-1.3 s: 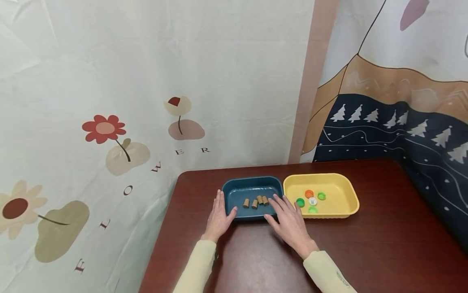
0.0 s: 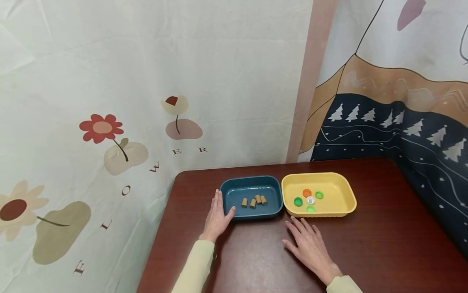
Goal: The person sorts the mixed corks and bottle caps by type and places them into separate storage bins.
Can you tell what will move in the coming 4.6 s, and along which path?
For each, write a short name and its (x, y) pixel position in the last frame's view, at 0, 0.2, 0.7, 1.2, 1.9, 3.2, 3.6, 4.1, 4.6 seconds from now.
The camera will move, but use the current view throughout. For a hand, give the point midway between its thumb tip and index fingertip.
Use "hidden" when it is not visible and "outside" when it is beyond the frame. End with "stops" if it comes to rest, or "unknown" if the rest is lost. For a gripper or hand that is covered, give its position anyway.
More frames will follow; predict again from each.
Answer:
right hand: (279, 233) (282, 233) (285, 233) (290, 237) (285, 233) (254, 203) (250, 201) (250, 203) (250, 205)

